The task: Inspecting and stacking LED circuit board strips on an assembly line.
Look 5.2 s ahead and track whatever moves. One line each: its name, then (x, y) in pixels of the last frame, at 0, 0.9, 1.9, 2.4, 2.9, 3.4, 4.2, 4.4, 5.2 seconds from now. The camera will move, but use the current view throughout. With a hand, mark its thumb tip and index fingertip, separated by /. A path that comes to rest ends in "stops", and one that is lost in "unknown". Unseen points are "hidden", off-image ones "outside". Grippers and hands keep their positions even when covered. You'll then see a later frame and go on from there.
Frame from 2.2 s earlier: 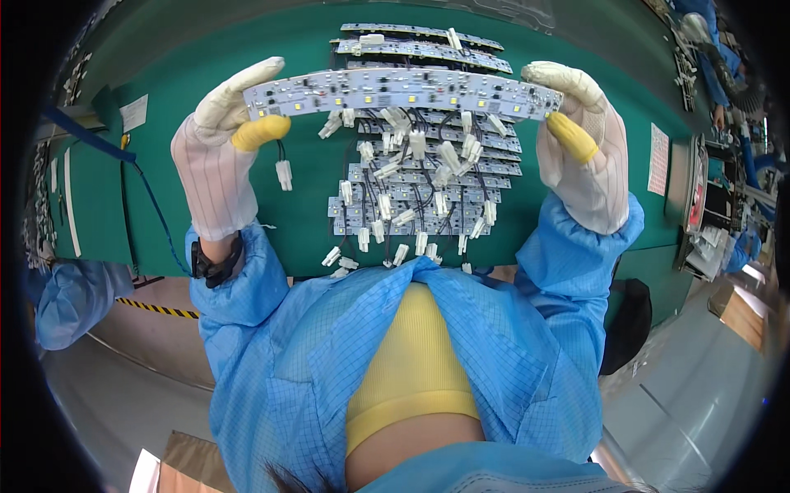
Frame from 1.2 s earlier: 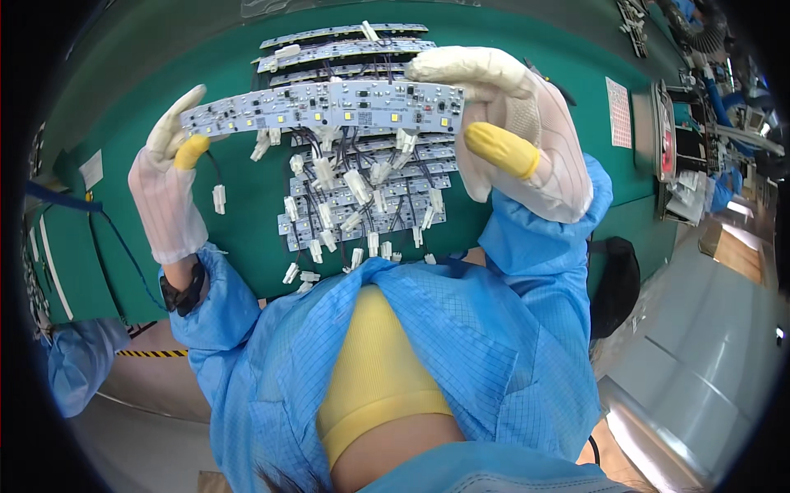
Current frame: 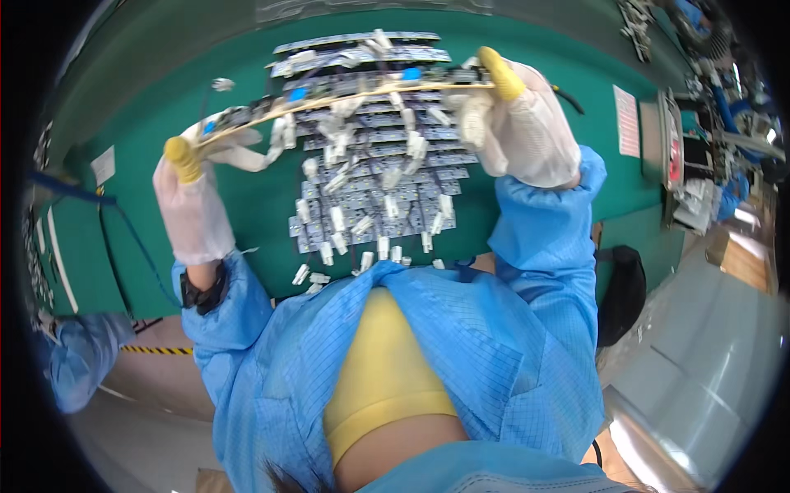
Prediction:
white LED circuit board strip with wires: (339, 91) (195, 112) stops
white LED circuit board strip with wires: (355, 38) (355, 38) (370, 111) (353, 107) (351, 108) (344, 113) (339, 107) (334, 106) (346, 116)
left hand: (183, 134)/(221, 106) (145, 135)/(133, 117) (273, 185)/(243, 122) (244, 181)/(221, 115) (235, 172)/(221, 118) (228, 184)/(210, 118) (248, 177)/(196, 104) (268, 172)/(189, 99) (265, 179)/(215, 120)
right hand: (507, 61)/(450, 98) (430, 30)/(434, 15) (522, 78)/(488, 51) (541, 88)/(494, 42) (534, 90)/(485, 50) (528, 98)/(479, 50) (499, 89)/(474, 58) (502, 98)/(472, 58) (495, 84)/(471, 58)

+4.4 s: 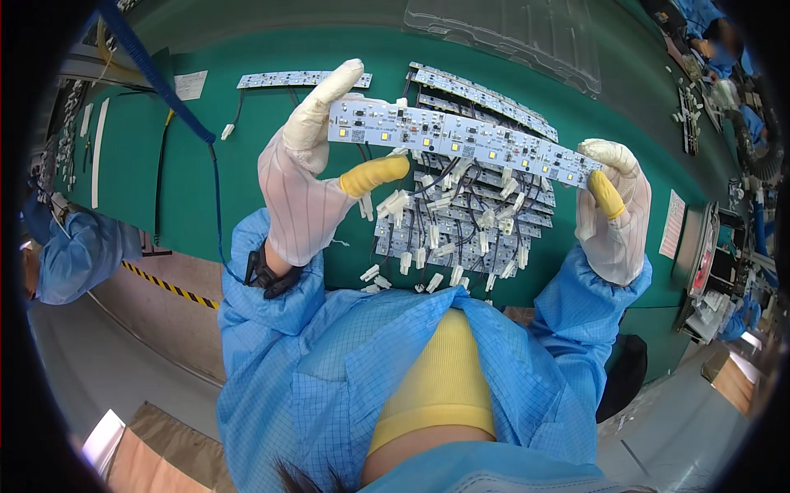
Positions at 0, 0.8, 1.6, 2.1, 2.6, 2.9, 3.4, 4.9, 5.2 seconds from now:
white LED circuit board strip with wires: (469, 138) (474, 150) (479, 156) (474, 160) (466, 159) (460, 154) (460, 147) (458, 130) (453, 131)
left hand: (402, 172)/(348, 68) (397, 177)/(368, 101) (391, 190)/(381, 120) (377, 181)/(368, 118) (359, 159)/(351, 111) (343, 144)/(339, 101) (316, 120)/(316, 84) (358, 129)/(346, 82) (359, 137)/(348, 83)
right hand: (605, 188)/(588, 144) (601, 173)/(586, 143) (616, 176)/(591, 138) (618, 177)/(593, 142) (624, 202)/(590, 143) (628, 221)/(582, 145) (602, 207)/(570, 152) (625, 193)/(568, 133) (602, 165)/(568, 129)

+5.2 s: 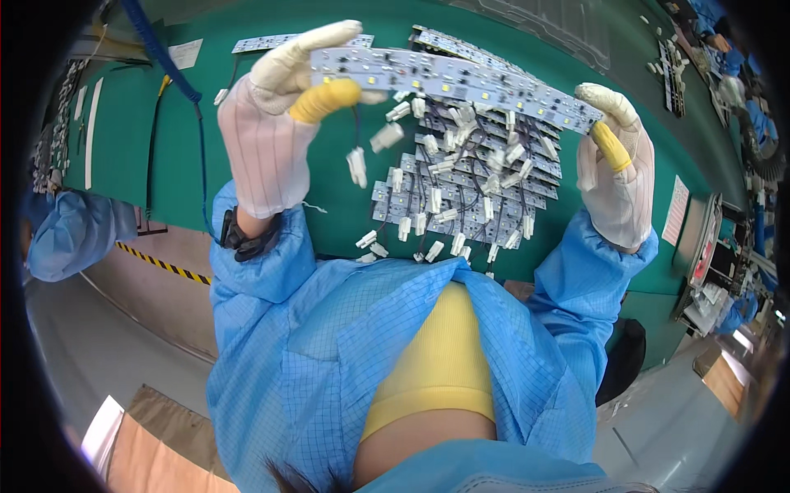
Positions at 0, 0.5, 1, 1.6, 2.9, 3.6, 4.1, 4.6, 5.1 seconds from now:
white LED circuit board strip with wires: (459, 80) (437, 94) (449, 83) (450, 86) (310, 24) stops
bunch of circuit board strips: (670, 74) (670, 74) (670, 74) (670, 74) (669, 61) (504, 65) (511, 54) stops
white LED circuit board strip with wires: hidden hidden hidden hidden hidden (503, 46) (501, 49) (536, 37) (523, 76)
left hand: (356, 80)/(346, 31) (336, 48)/(342, 24) (346, 96)/(337, 23) (310, 60)/(322, 47) (237, 31)/outside (475, 144)/(470, 102) (503, 148)/(515, 107) outside (434, 82)/(431, 34)
right hand: (618, 128)/(580, 94) (633, 194)/(577, 113) (639, 151)/(578, 90) (603, 141)/(575, 122) (664, 80)/(667, 65) (544, 103)/(545, 49) (556, 74)/(552, 65) (641, 104)/(639, 81) (634, 111)/(608, 89)

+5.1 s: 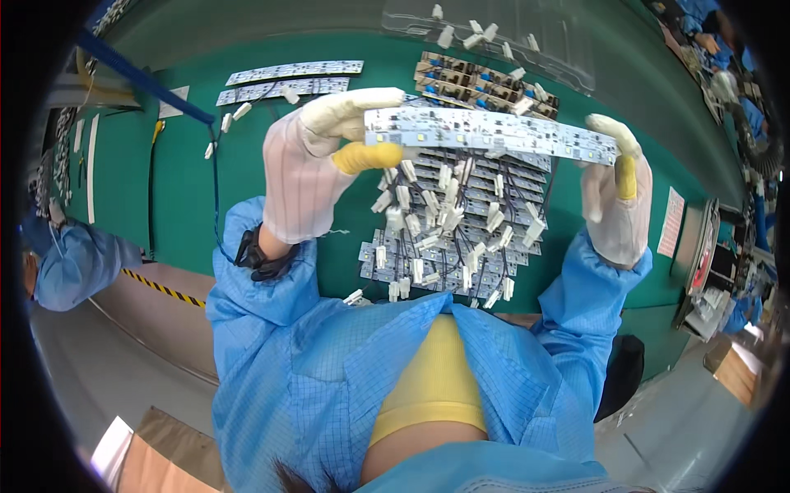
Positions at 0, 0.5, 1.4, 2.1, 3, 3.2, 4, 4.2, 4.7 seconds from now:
white LED circuit board strip with wires: (494, 131) (489, 138) (475, 137) (489, 134) (467, 120) (470, 122) (468, 130) (473, 124) (465, 115)
left hand: (401, 152)/(397, 97) (384, 151)/(384, 97) (350, 116)/(355, 75) (327, 88)/(341, 62) (354, 116)/(357, 70) (356, 99)/(339, 61) (342, 83)/(342, 59) (340, 82)/(336, 57) (360, 123)/(367, 86)
right hand: (614, 152)/(589, 124) (631, 174)/(602, 127) (632, 209)/(597, 138) (652, 231)/(578, 141) (624, 191)/(578, 123) (623, 196)/(584, 130) (604, 212)/(573, 145) (640, 228)/(577, 143) (603, 159)/(563, 111)

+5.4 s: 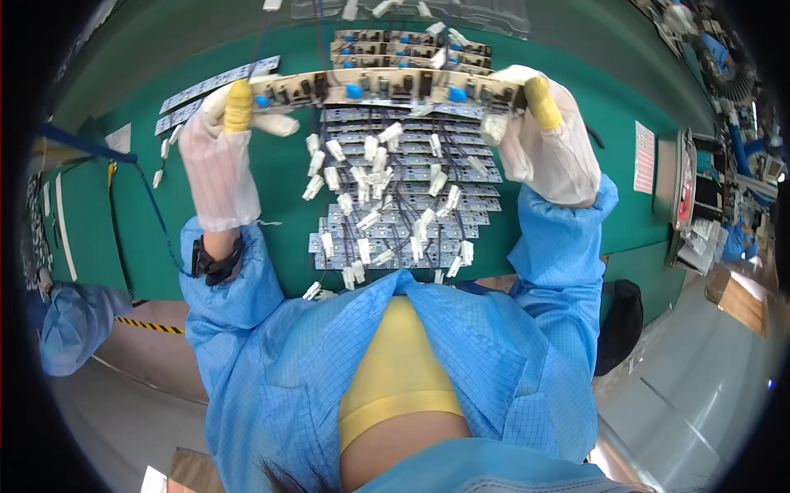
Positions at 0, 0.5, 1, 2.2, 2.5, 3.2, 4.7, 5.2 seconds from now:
white LED circuit board strip with wires: (385, 88) (362, 84) (221, 78) (205, 80) stops
white LED circuit board strip with wires: hidden hidden (413, 72) (406, 95) (398, 88) (385, 93) (386, 87) (386, 87)
left hand: (243, 86)/(263, 86) (231, 92)/(262, 55) (163, 92)/(154, 80) (302, 140)/(281, 85) (283, 125)/(270, 74) (255, 98)/(249, 65) (281, 128)/(264, 69) (273, 115)/(263, 71)
right hand: (555, 84)/(487, 91) (517, 107)/(483, 68) (490, 88)/(490, 75) (555, 85)/(519, 58) (564, 96)/(522, 58) (554, 115)/(514, 73) (540, 91)/(502, 66) (555, 115)/(507, 59)

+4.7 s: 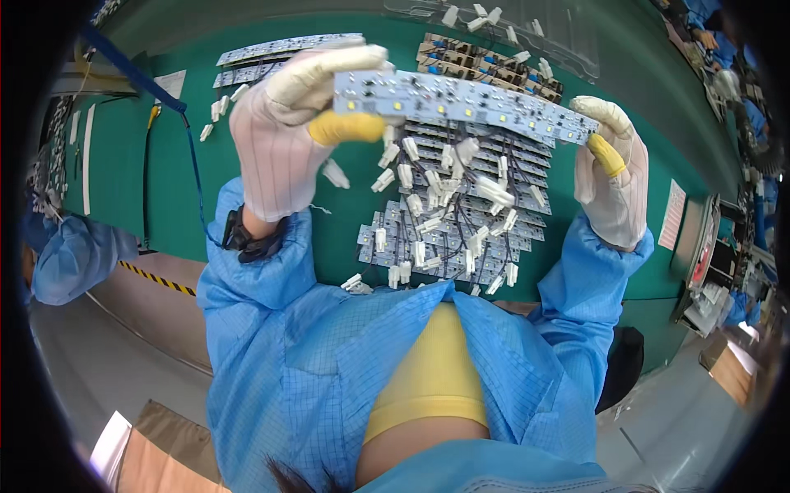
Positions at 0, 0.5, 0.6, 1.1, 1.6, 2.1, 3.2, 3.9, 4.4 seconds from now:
white LED circuit board strip with wires: (472, 101) (471, 101) (475, 95) (458, 98) (471, 92) (447, 92) (307, 27) (298, 31) (297, 32)
white LED circuit board strip with wires: (476, 110) (476, 110) (476, 110) (476, 110) (476, 110) hidden (462, 97) (476, 99) (478, 92)
left hand: (380, 115)/(369, 51) (369, 100)/(364, 53) (370, 97)/(364, 50) (345, 64)/(339, 38) (316, 73)/(382, 69) (308, 93)/(325, 71) (181, 62)/(198, 24) (247, 26)/(248, 26) (259, 48)/(259, 39)
right hand: (615, 144)/(577, 108) (626, 169)/(583, 103) (624, 162)/(587, 106) (620, 189)/(578, 122) (613, 138)/(572, 107) (613, 136)/(564, 132) (534, 129)/(532, 117) (554, 130)/(557, 117) (553, 122)/(557, 112)

